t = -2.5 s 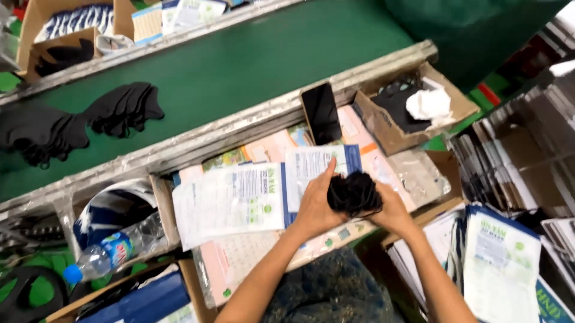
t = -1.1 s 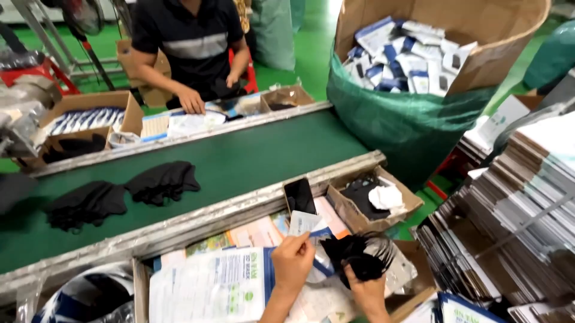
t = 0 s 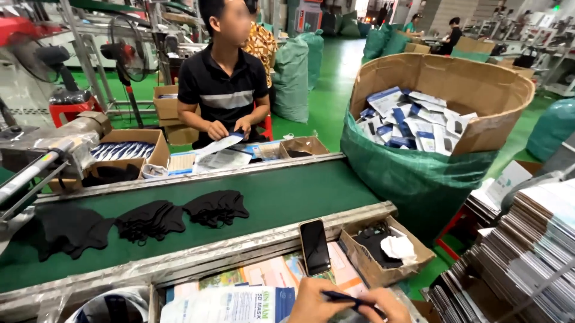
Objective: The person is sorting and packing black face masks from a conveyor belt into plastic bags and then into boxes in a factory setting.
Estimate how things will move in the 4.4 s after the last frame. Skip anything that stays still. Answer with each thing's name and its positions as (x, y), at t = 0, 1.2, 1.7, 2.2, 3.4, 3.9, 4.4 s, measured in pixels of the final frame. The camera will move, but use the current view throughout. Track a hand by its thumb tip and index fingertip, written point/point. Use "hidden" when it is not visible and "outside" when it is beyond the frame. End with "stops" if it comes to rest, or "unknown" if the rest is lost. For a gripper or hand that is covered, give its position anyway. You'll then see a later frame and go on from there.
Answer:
stack of black masks: (216, 207) (216, 207) (221, 183) (265, 194) (263, 318) outside outside
left hand: (350, 304)/(345, 296) (272, 316)/(254, 288) (256, 204)/(229, 183) (249, 217)/(247, 207) outside/(297, 320) outside/(250, 310) outside/(283, 306)

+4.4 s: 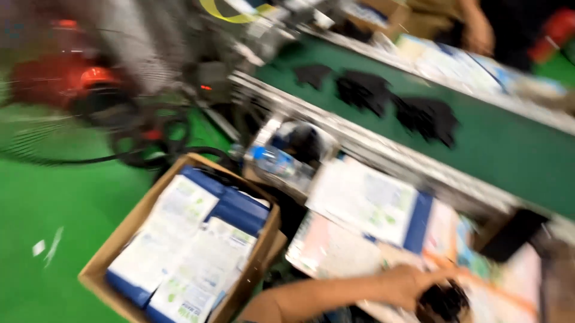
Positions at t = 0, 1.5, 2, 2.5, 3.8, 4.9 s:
stack of black masks: (442, 302) (498, 304) hidden hidden hidden hidden
stack of black masks: (362, 91) (362, 91) (362, 91) (362, 91) (362, 91) outside
white and blue plastic bag: (376, 205) (427, 237) (482, 290) (520, 320) hidden hidden
left hand: (425, 314)/(460, 272) (462, 280)/(466, 277) outside/(526, 306) outside (465, 161)/(468, 108) (471, 263)/(479, 253)
right hand: outside/(436, 293) (472, 317)/(495, 315) outside outside unknown

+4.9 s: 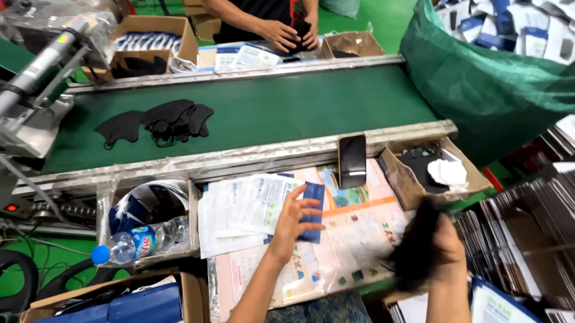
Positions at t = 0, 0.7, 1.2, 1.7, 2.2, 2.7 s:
stack of black masks: (416, 247) (360, 221) (352, 239) (360, 227) (354, 222) (349, 200)
white and blue plastic bag: (280, 206) (280, 206) (280, 206) (279, 211) (280, 210) (289, 198)
left hand: (300, 206)/(305, 188) (353, 238)/(342, 201) (354, 253)/(345, 203) (322, 208)/(318, 196) (308, 208)/(305, 209) (318, 200)/(319, 197)
right hand: (389, 214)/(384, 193) (369, 230)/(395, 195) (344, 254)/(352, 217) (349, 240)/(353, 231) (347, 235)/(353, 217) (339, 209)/(344, 196)

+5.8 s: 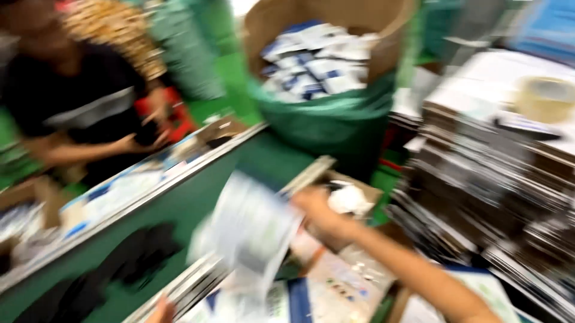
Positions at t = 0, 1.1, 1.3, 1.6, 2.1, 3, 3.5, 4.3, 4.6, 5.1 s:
stack of black masks: (139, 251) (209, 285) (244, 304) (296, 260) (282, 318) outside (315, 288) (302, 299) (282, 300) (249, 316)
white and blue plastic bag: (252, 229) outside outside outside outside outside outside outside outside outside
right hand: (291, 206)/(292, 214) (235, 280)/(228, 238) (259, 290)/(248, 274) (297, 266)/(297, 251) (301, 311)/(305, 254) outside/(284, 296) (314, 306)/(311, 279) (299, 317)/(298, 293) (277, 312)/(278, 292) (273, 318)/(260, 308)

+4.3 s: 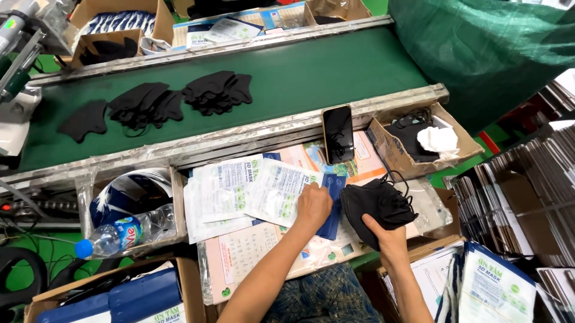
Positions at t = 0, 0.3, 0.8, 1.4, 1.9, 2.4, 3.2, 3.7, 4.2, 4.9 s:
stack of black masks: (377, 208) (356, 197) (340, 185) hidden hidden hidden hidden hidden hidden hidden
stack of black masks: (217, 92) (217, 92) (217, 92) (217, 92) (217, 92) (217, 92) (226, 81) (297, 94) (470, 235) (380, 195)
white and blue plastic bag: (293, 196) (301, 201) (316, 210) (330, 234) (341, 248) (346, 195) outside hidden hidden hidden
left hand: (326, 196)/(323, 196) (326, 198)/(326, 197) (332, 188)/(331, 167) (349, 210)/(348, 195) (353, 204)/(353, 196) (355, 192)/(353, 188) (263, 86)/(223, 60) (289, 100)/(289, 90) (325, 172)/(329, 158) (361, 215)/(364, 195)
right hand: (365, 219)/(372, 202) (346, 202)/(352, 190) (351, 203)/(345, 189) (360, 215)/(358, 211) (371, 208)/(375, 193) (364, 197)/(369, 193) (496, 29)/(488, 28) (385, 140)/(389, 121) (442, 185)/(429, 178) (388, 208)/(420, 177)

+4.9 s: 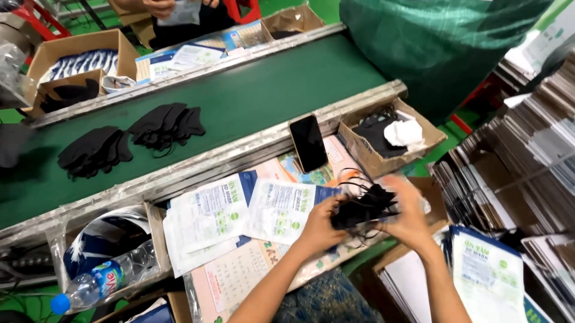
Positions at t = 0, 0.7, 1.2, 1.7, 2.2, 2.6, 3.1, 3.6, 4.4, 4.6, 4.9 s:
stack of black masks: (363, 206) (366, 241) (386, 207) (335, 195) hidden hidden hidden hidden hidden hidden hidden
stack of black masks: (94, 151) (94, 151) (94, 151) (94, 151) (94, 151) (94, 151) (94, 151) (94, 151) (94, 151) (13, 137) (157, 139)
white and blue plastic bag: (289, 212) (289, 212) (289, 213) (296, 216) (330, 211) (319, 223) (335, 210) (319, 211) hidden hidden hidden
left hand: (349, 228)/(349, 207) (365, 246)/(368, 225) (319, 212)/(314, 207) (298, 193)/(298, 188) (331, 205)/(328, 182) (329, 209)/(327, 196) (342, 197)/(335, 192) (318, 187)/(320, 184) (173, 142)/(128, 115) (145, 144)/(125, 128) (225, 152)/(222, 141)
right hand: (375, 216)/(402, 180) (358, 229)/(357, 194) (375, 219)/(381, 201) (324, 205)/(329, 193) (345, 213)/(342, 203) (343, 213)/(333, 201) (351, 197)/(352, 192) (342, 193)/(345, 186) (381, 106)/(378, 98) (356, 153)/(352, 145) (313, 166)/(315, 126)

